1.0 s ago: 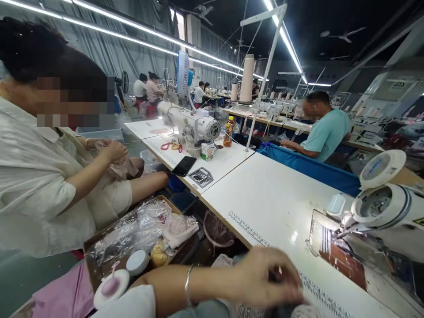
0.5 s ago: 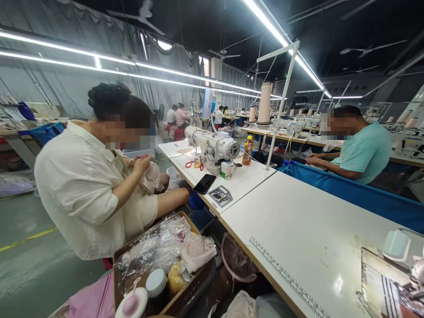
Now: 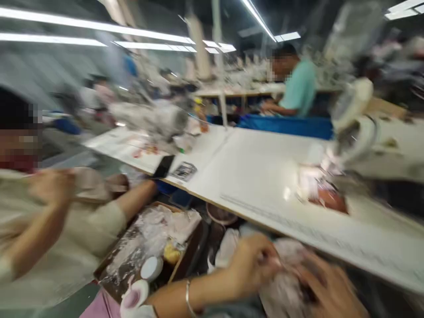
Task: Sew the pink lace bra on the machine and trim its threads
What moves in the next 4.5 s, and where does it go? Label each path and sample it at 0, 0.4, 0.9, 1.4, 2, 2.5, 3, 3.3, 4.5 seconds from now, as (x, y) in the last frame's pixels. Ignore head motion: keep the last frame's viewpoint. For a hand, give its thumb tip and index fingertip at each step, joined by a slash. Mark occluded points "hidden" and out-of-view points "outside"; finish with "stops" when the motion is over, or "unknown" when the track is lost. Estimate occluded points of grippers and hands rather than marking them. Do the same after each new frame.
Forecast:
pink lace bra: (284, 281) (286, 286) (281, 265) (279, 263) (284, 272) (288, 278) (281, 272) stops
left hand: (286, 266)/(277, 269) (278, 255)/(267, 255) (264, 246)/(259, 243) (258, 241)/(255, 240) (263, 252)/(258, 247) (295, 276)/(288, 285) (294, 268)/(286, 277) (295, 271)/(282, 274) (291, 262)/(278, 265)
right hand: (301, 271)/(286, 259) (317, 292)/(309, 303) (321, 283)/(321, 294) (328, 278)/(336, 298) (337, 287)/(340, 304) (309, 278)/(318, 278) (319, 267)/(314, 274) (319, 266)/(317, 278) (315, 266)/(313, 276)

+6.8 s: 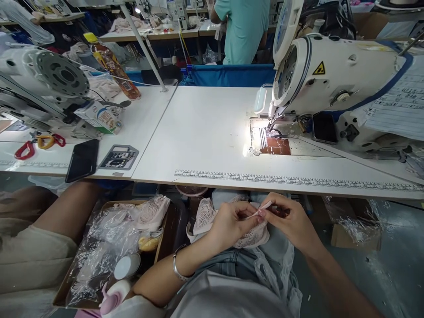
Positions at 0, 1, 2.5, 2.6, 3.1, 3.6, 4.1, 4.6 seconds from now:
pink lace bra: (246, 231) (246, 231) (245, 227) (247, 227) (248, 223) stops
dark thread snips: (280, 210) hidden (287, 218) (280, 219) (277, 218) (274, 209) (274, 212) (269, 206)
left hand: (267, 216)/(259, 221) (262, 213)/(259, 220) (259, 211)/(255, 219) (260, 211)/(256, 219) (258, 213)/(257, 218) (259, 213)/(258, 217) (257, 210)/(256, 217) (258, 214)/(258, 219)
right hand: (258, 206)/(262, 216) (259, 208)/(257, 211) (272, 209)/(271, 215) (265, 212)/(265, 216) (260, 210)/(262, 216) stops

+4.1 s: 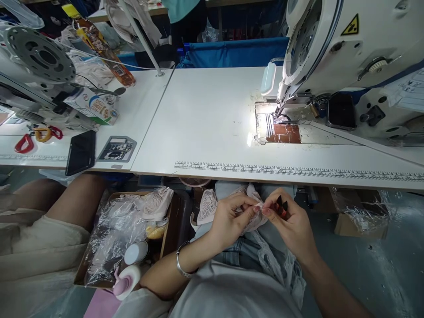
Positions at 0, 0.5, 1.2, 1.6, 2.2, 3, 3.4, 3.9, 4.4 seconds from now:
pink lace bra: (253, 217) (254, 219) (255, 218) (252, 217) (241, 207) (233, 204) (234, 206) (242, 208) (261, 246)
dark thread snips: (282, 207) (277, 200) (285, 216) (300, 210) (321, 202) (307, 196) (308, 193) (308, 192) (296, 274)
left hand: (263, 205)/(261, 211) (264, 209)/(264, 213) (259, 210)/(260, 212) (242, 214)/(237, 217) (216, 201)/(208, 195) (209, 194)/(203, 187) (210, 195)/(204, 188) (224, 202)/(218, 195) (242, 253)/(240, 254)
right hand: (263, 203)/(266, 211) (265, 202)/(268, 213) (263, 209)/(263, 214) (287, 205)/(286, 208) (292, 192)/(294, 194) (283, 196)/(281, 198) (284, 195)/(285, 199) (284, 190)/(290, 184) (277, 243)/(274, 249)

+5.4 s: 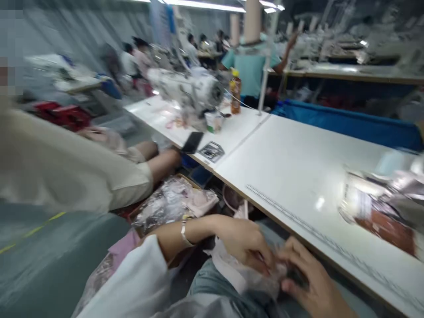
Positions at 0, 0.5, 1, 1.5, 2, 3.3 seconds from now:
pink lace bra: (242, 269) (212, 232) (257, 230) (256, 219) (256, 216) (271, 259)
dark thread snips: hidden hidden (361, 269) (311, 225) (310, 230) (376, 313)
left hand: (267, 278)/(254, 277) (217, 247)/(231, 243) (245, 197)/(243, 197) (243, 181)/(242, 180) (243, 181)/(241, 180) (255, 254)/(261, 243)

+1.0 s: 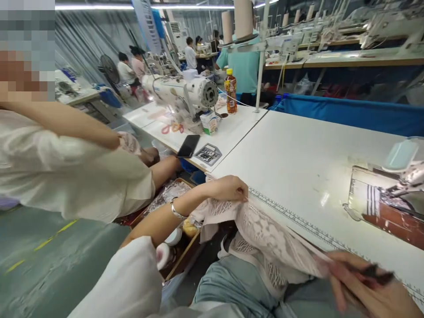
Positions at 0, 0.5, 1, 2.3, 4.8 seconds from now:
pink lace bra: (258, 234) (258, 222) (257, 219) (276, 262) (268, 245)
dark thread snips: (372, 275) (315, 227) (314, 232) outside hidden
left hand: (243, 201)/(242, 201) (241, 184)/(240, 182) (242, 183)/(240, 182) (259, 258)/(265, 246) unknown
right hand: (324, 254)/(322, 261) (306, 223)/(310, 229) (327, 240)/(306, 226) (376, 282)/(370, 277) unknown

